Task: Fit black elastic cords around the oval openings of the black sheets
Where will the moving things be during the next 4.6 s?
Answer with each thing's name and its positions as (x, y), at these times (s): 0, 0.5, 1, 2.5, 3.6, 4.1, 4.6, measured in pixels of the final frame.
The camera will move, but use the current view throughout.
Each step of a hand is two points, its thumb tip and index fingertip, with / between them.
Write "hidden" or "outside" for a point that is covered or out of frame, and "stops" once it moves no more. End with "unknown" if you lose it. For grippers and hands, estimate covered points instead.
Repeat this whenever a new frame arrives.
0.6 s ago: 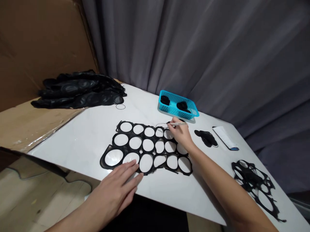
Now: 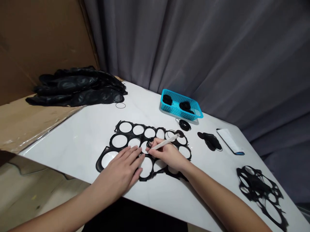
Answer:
white pen-shaped tool: (165, 142) (157, 159) (166, 138) (167, 122) (157, 145) (170, 111) (180, 102)
bunch of black elastic rings: (151, 144) (146, 146) (151, 139) (153, 127) (150, 131) (156, 122) (172, 107)
left hand: (141, 167)/(146, 156) (138, 168)/(147, 158) (136, 169)/(146, 159) (147, 154)/(148, 142) (145, 155)/(148, 143) stops
right hand: (148, 151)/(155, 152) (147, 155)/(150, 160) (152, 143)/(158, 145) (152, 128)/(160, 130) (152, 136)/(154, 140) (158, 117)/(164, 119) (171, 104)/(174, 106)

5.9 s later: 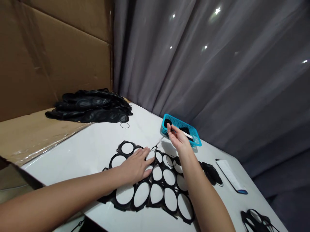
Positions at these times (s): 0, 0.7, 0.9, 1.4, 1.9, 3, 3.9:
white pen-shaped tool: (183, 133) (199, 125) (203, 124) (189, 144) (201, 150) (146, 162) (141, 148)
black sheet with oval openings: (151, 177) (151, 177) (151, 178) (150, 178) (151, 176) (146, 180) (141, 178)
bunch of black elastic rings: hidden hidden hidden (176, 150) (185, 149) (144, 146) (131, 149)
left hand: (150, 170)/(154, 159) (150, 170)/(154, 159) (150, 169)/(154, 159) (150, 168)/(154, 158) (151, 163)/(152, 154) (133, 176)/(138, 161) (127, 175)/(130, 160)
right hand: (170, 126)/(172, 123) (184, 117)/(185, 114) (186, 116)/(188, 114) (176, 146)/(178, 146) (187, 146)/(191, 146) (144, 153)/(143, 156) (129, 154)/(131, 155)

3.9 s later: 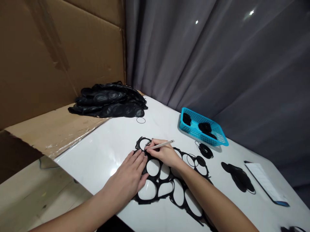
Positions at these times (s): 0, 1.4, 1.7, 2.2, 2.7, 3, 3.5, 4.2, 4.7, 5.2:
white pen-shaped tool: (160, 145) (161, 148) (157, 160) (151, 176) (177, 141) (171, 169) (172, 175) (193, 140) (171, 186) (195, 167)
black sheet with oval openings: (162, 177) (162, 179) (164, 182) (169, 172) (164, 176) (163, 176) (164, 175) stops
bunch of black elastic rings: (149, 145) (145, 150) (140, 161) (139, 162) (159, 149) (152, 168) (153, 168) (171, 147) (150, 196) (169, 170)
left hand: (147, 172)/(149, 157) (134, 187)/(140, 175) (135, 191)/(141, 180) (135, 191)/(143, 181) (144, 190)/(151, 177) (148, 196)/(154, 181) (148, 196)/(153, 179) (145, 199)/(152, 183) (139, 231)/(147, 211) (143, 224)/(150, 206)
right hand: (148, 150)/(150, 152) (146, 157)/(152, 156) (143, 168)/(149, 170) (140, 175)/(141, 178) (163, 147)/(166, 150) (156, 176)/(162, 179) (157, 176)/(163, 182) (176, 143)/(181, 146) (152, 200)/(160, 203) (171, 168)/(180, 172)

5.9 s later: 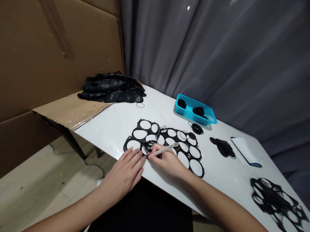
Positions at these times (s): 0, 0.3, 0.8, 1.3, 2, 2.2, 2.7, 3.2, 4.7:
white pen-shaped tool: (163, 150) (163, 152) (172, 119) (147, 140) (143, 157) (144, 152) (189, 126) (243, 115) (227, 116)
bunch of black elastic rings: (150, 148) (149, 147) (169, 114) (133, 145) (132, 147) (134, 142) (171, 137) (210, 117) (206, 113)
left hand: (143, 167)/(148, 158) (142, 167)/(148, 159) (142, 168)/(148, 159) (127, 172)/(136, 163) (127, 173)/(134, 164) (126, 173)/(134, 164) (157, 143)/(162, 121) (210, 113)/(213, 102) (191, 91)/(199, 98)
right hand: (150, 157)/(155, 159) (150, 154)/(155, 157) (170, 120)/(168, 121) (136, 149)/(140, 150) (134, 157)/(135, 162) (139, 144)/(140, 148) (173, 134)/(179, 135) (224, 118)/(226, 121) (216, 118)/(217, 121)

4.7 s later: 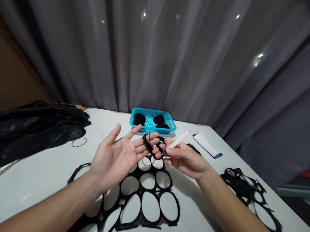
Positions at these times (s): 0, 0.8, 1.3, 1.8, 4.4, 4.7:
white pen-shaped tool: (177, 142) (139, 180) (125, 166) outside hidden outside
black sheet with oval openings: (127, 193) (107, 203) (104, 203) (285, 221) outside outside
bunch of black elastic rings: (154, 146) (108, 144) (102, 136) (152, 121) (142, 119) (142, 119)
single black elastic ring: (148, 160) (148, 160) (148, 160) (148, 160) hidden (159, 204)
left hand: (127, 124)/(144, 124) (112, 140)/(122, 127) (111, 130)/(119, 116) (159, 119)/(164, 113) unknown
right hand: (166, 150)/(170, 150) (126, 201)/(131, 195) (113, 185)/(118, 182) (304, 174)/(307, 178) unknown

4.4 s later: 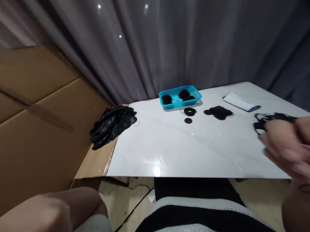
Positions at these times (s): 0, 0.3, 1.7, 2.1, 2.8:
white pen-shaped tool: hidden (213, 139) (244, 133) (239, 132) (232, 132)

